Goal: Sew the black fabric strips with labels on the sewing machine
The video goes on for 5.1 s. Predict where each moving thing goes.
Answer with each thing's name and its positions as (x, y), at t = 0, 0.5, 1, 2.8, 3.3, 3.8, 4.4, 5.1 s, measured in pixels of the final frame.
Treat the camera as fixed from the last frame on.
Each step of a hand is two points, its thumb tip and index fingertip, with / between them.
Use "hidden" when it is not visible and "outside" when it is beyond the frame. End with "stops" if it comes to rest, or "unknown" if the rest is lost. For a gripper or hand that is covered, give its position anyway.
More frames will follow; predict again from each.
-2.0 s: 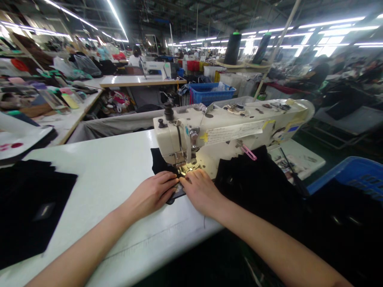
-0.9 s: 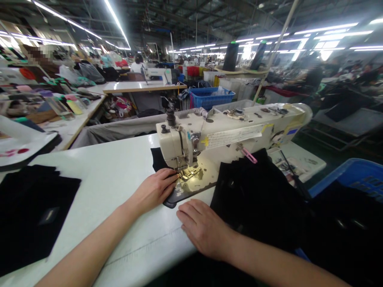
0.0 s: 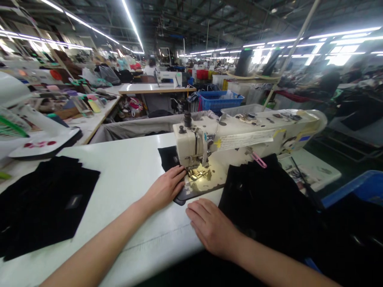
black fabric piece with label: (171, 162) (168, 192) (168, 190) hidden (66, 206) stops
long black-handled screwdriver: (307, 186) (307, 186) (307, 186) (307, 186) (317, 183) (326, 231) (254, 151) (235, 141)
left hand: (184, 183)/(188, 174) (159, 187)/(155, 188) (162, 178)/(156, 182) unknown
right hand: (192, 223)/(185, 218) (192, 225)/(184, 216) (193, 225)/(184, 214) (243, 197)/(234, 193) (318, 186)/(315, 190) (329, 243)/(315, 231) (257, 140)/(253, 130) (232, 128)/(224, 120)

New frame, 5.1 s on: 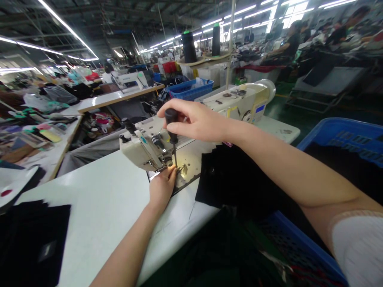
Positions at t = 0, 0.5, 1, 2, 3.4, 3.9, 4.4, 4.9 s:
long black-handled screwdriver: (174, 139) (169, 139) (157, 142) (157, 159) (126, 159) (113, 165) (116, 161) (107, 166)
left hand: (174, 170)/(176, 167) (175, 170)/(177, 168) (164, 183)/(163, 183) (167, 180)/(170, 178) stops
right hand: (166, 127)/(157, 121) (106, 94)/(126, 124) (119, 85)/(150, 115) (146, 63)/(146, 103) (121, 96)/(131, 111) (125, 102)/(122, 102) (138, 111)/(120, 106) (132, 107)/(117, 101)

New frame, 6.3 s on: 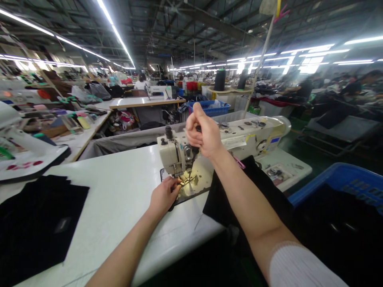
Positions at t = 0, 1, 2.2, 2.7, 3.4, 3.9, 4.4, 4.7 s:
long black-handled screwdriver: (194, 153) hidden hidden (195, 171) (196, 156) (194, 161) stops
left hand: (178, 185)/(181, 184) (171, 184)/(173, 180) (174, 183)/(175, 181) stops

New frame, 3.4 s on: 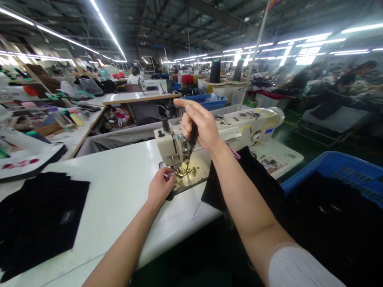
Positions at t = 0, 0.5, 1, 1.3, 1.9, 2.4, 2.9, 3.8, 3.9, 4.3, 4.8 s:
right hand: (184, 103)/(177, 105) (193, 96)/(186, 112) unknown

